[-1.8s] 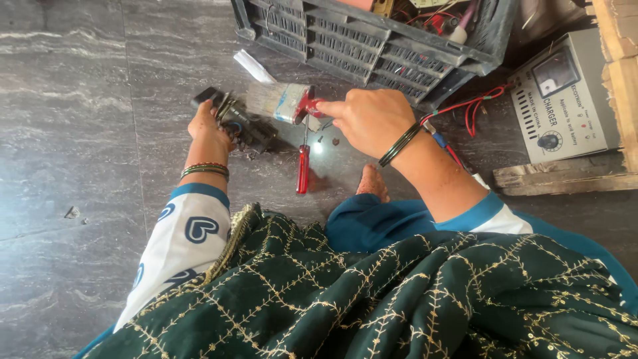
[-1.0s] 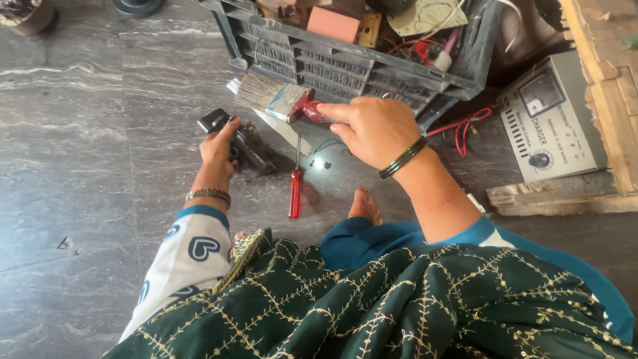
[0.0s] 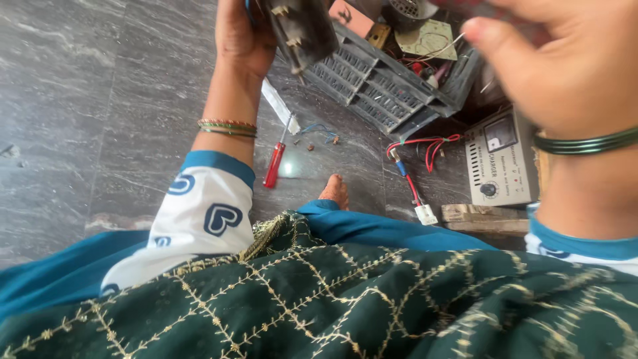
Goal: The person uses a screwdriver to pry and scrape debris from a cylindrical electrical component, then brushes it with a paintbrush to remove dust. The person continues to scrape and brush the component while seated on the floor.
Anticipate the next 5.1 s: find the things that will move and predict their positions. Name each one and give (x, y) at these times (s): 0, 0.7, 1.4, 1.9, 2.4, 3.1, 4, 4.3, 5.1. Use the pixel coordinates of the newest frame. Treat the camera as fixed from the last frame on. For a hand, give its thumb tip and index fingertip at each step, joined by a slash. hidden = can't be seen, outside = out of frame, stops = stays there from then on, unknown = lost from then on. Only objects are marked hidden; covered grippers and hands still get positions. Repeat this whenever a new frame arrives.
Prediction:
black cylindrical rotary switch: hidden (239, 22) (222, 24) (219, 35) (220, 33) (235, 54) (224, 50) (224, 56) (222, 69)
red-handled paintbrush: (474, 10) (331, 10) (309, 41) (303, 29) (290, 50) (296, 28) (257, 36) (274, 26) (248, 50)
right hand: (463, 57)/(458, 23) (381, 59)/(372, 30) (372, 77)/(341, 59) (364, 77)/(333, 59) (353, 98)/(332, 81) (358, 79)/(344, 60) (335, 60)/(309, 49) (337, 62)/(316, 53) (320, 84)/(291, 71)

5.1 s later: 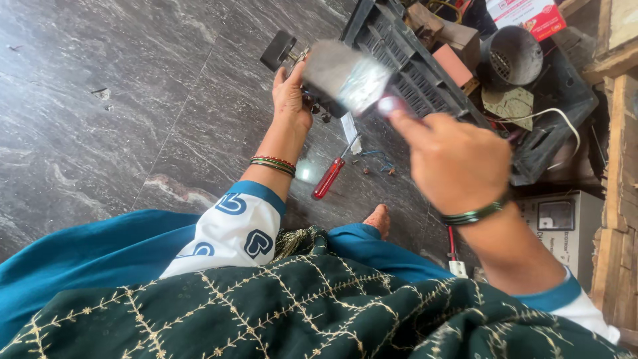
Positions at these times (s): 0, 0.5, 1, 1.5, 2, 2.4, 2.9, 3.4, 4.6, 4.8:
black cylindrical rotary switch: (311, 84) (309, 81) (300, 83) (311, 99) (311, 105) (306, 107) (305, 101) (291, 93) (313, 104) (306, 103)
red-handled paintbrush: (366, 88) (356, 127) (408, 102) (381, 105) (420, 96) (419, 98) (396, 113) (393, 111) (399, 106) (387, 101)
left hand: (306, 60)/(284, 65) (291, 63)/(291, 58) (280, 69)/(276, 58) (281, 82)/(294, 73) (285, 82)/(294, 78) (275, 80)/(302, 81) (268, 73)/(304, 71) (251, 70)/(293, 61) (287, 73)/(307, 79) (278, 72)/(306, 80)
right hand: (424, 138)/(400, 118) (404, 165)/(388, 145) (434, 151)/(429, 131) (436, 149)/(431, 130) (444, 143)/(434, 129) (451, 142)/(447, 133) (450, 148)/(447, 134) (439, 151)/(437, 138) (468, 110)/(440, 101) (471, 113)/(443, 104)

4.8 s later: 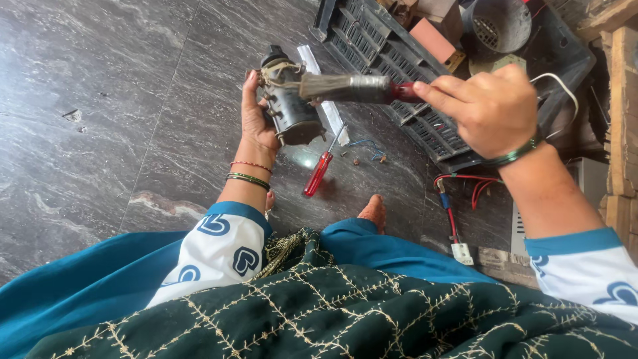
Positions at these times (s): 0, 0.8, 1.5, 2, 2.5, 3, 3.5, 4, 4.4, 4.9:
black cylindrical rotary switch: (287, 99) (278, 94) (280, 97) (294, 119) (294, 122) (297, 119) (326, 118) (323, 123) (317, 115) (297, 91)
red-handled paintbrush: (369, 89) (354, 103) (357, 103) (371, 103) (343, 120) (362, 101) (396, 80) (383, 84) (365, 76) (345, 110)
left hand: (253, 70)/(285, 74) (241, 79)/(271, 87) (238, 85)/(265, 91) (280, 92)/(279, 98) (270, 97)/(248, 88) (265, 84)/(263, 79) (329, 79)/(319, 79) (320, 113)/(299, 112) (319, 96)/(300, 82) (296, 68)/(271, 55)
right hand: (460, 92)/(429, 85) (414, 134)/(400, 109) (406, 141)/(398, 114) (408, 139)/(403, 113) (385, 147)/(374, 126) (401, 133)/(394, 107) (423, 100)/(424, 80) (427, 110)/(426, 87) (395, 120)/(397, 85) (380, 149)/(369, 126)

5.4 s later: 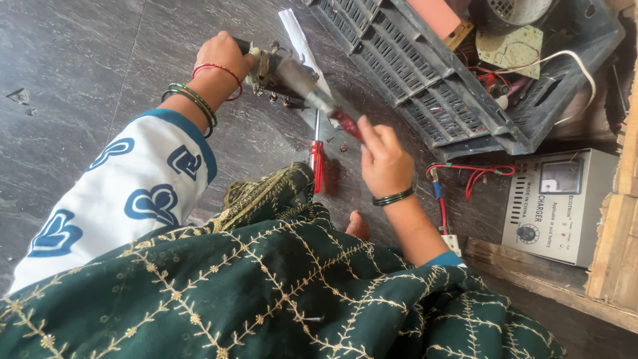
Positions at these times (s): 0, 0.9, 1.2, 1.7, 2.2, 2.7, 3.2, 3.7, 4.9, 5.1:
black cylindrical rotary switch: (276, 73) (284, 77) (280, 74) (278, 79) (278, 76) (271, 81) (277, 86) (274, 93) (256, 107) (250, 103)
red-handled paintbrush: (320, 100) (329, 109) (323, 104) (320, 107) (369, 108) (332, 98) (352, 99) (329, 99) (311, 104) (310, 129)
left hand: (262, 51)/(230, 45) (267, 62)/(239, 44) (269, 66)/(237, 51) (257, 70)/(238, 86) (257, 70)/(230, 76) (250, 77)/(227, 73) (251, 85)/(227, 80) (249, 96)/(228, 99) (232, 118)/(213, 112) (224, 115)/(206, 110)
right hand: (364, 148)/(362, 119) (362, 153)/(365, 127) (358, 158)/(362, 132) (360, 149)/(359, 121) (392, 140)/(393, 119) (374, 137)/(376, 114) (374, 137)/(379, 114) (361, 143)/(367, 118) (347, 148)/(345, 120) (349, 161)/(342, 140)

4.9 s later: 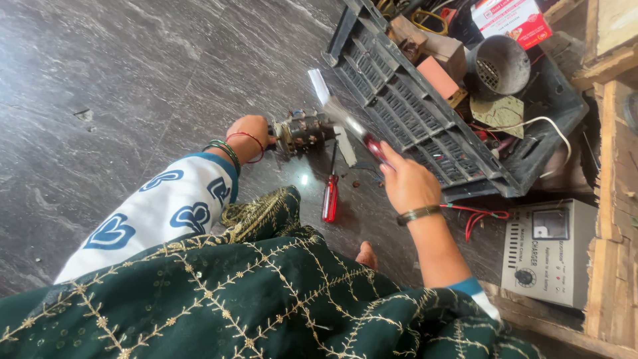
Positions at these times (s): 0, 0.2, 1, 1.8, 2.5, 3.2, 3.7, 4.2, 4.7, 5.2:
black cylindrical rotary switch: (299, 133) (294, 128) (303, 140) (302, 139) (302, 131) (298, 132) (322, 148) (320, 138) (319, 131) (329, 136)
red-handled paintbrush: (356, 129) (352, 150) (363, 146) (364, 142) (343, 142) (367, 156) (381, 152) (353, 150) (353, 162) (374, 160)
left hand: (278, 140)/(261, 134) (271, 137)/(255, 131) (267, 126)/(274, 111) (283, 150)/(285, 123) (291, 150)/(284, 119) (284, 150)/(273, 128) (299, 155)/(323, 126) (317, 145)/(310, 114) (317, 140)/(315, 100) (316, 146)/(340, 112)
right hand: (385, 168)/(384, 144) (385, 179)/(378, 162) (393, 175)/(389, 159) (384, 171)/(380, 156) (370, 173)/(365, 159) (390, 193)/(394, 176) (399, 190)/(404, 173) (378, 188)/(380, 169) (380, 199)/(381, 178) (400, 203)/(399, 183)

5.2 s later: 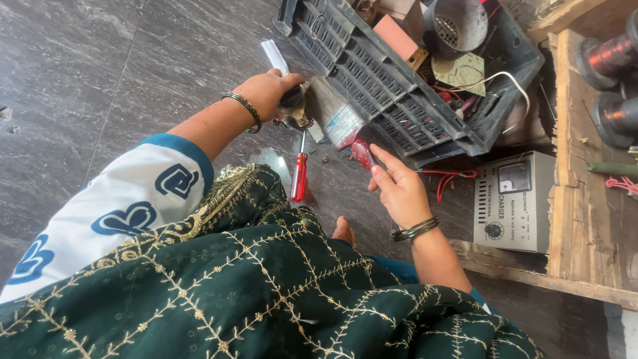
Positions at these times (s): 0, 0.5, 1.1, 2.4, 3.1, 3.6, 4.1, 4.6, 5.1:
black cylindrical rotary switch: (294, 107) (309, 118) (281, 82) (292, 45) (262, 97) (261, 107) (264, 111) (269, 128) (269, 110)
red-handled paintbrush: (344, 127) (356, 121) (349, 112) (346, 47) (330, 99) (324, 116) (326, 124) (334, 131) (325, 139)
left hand: (281, 119)/(303, 78) (294, 140)/(314, 99) (296, 100)/(276, 51) (299, 65)/(290, 8) (282, 97)/(259, 51) (260, 111)/(266, 70) (259, 115)/(240, 84) (267, 122)/(262, 103) (271, 107)/(268, 94)
right hand: (374, 171)/(372, 149) (384, 170)/(384, 147) (379, 161)/(379, 137) (392, 102)/(387, 76) (370, 139)/(366, 117) (362, 159)/(361, 134) (362, 168)/(361, 142) (368, 175)/(368, 150) (362, 176)/(358, 157)

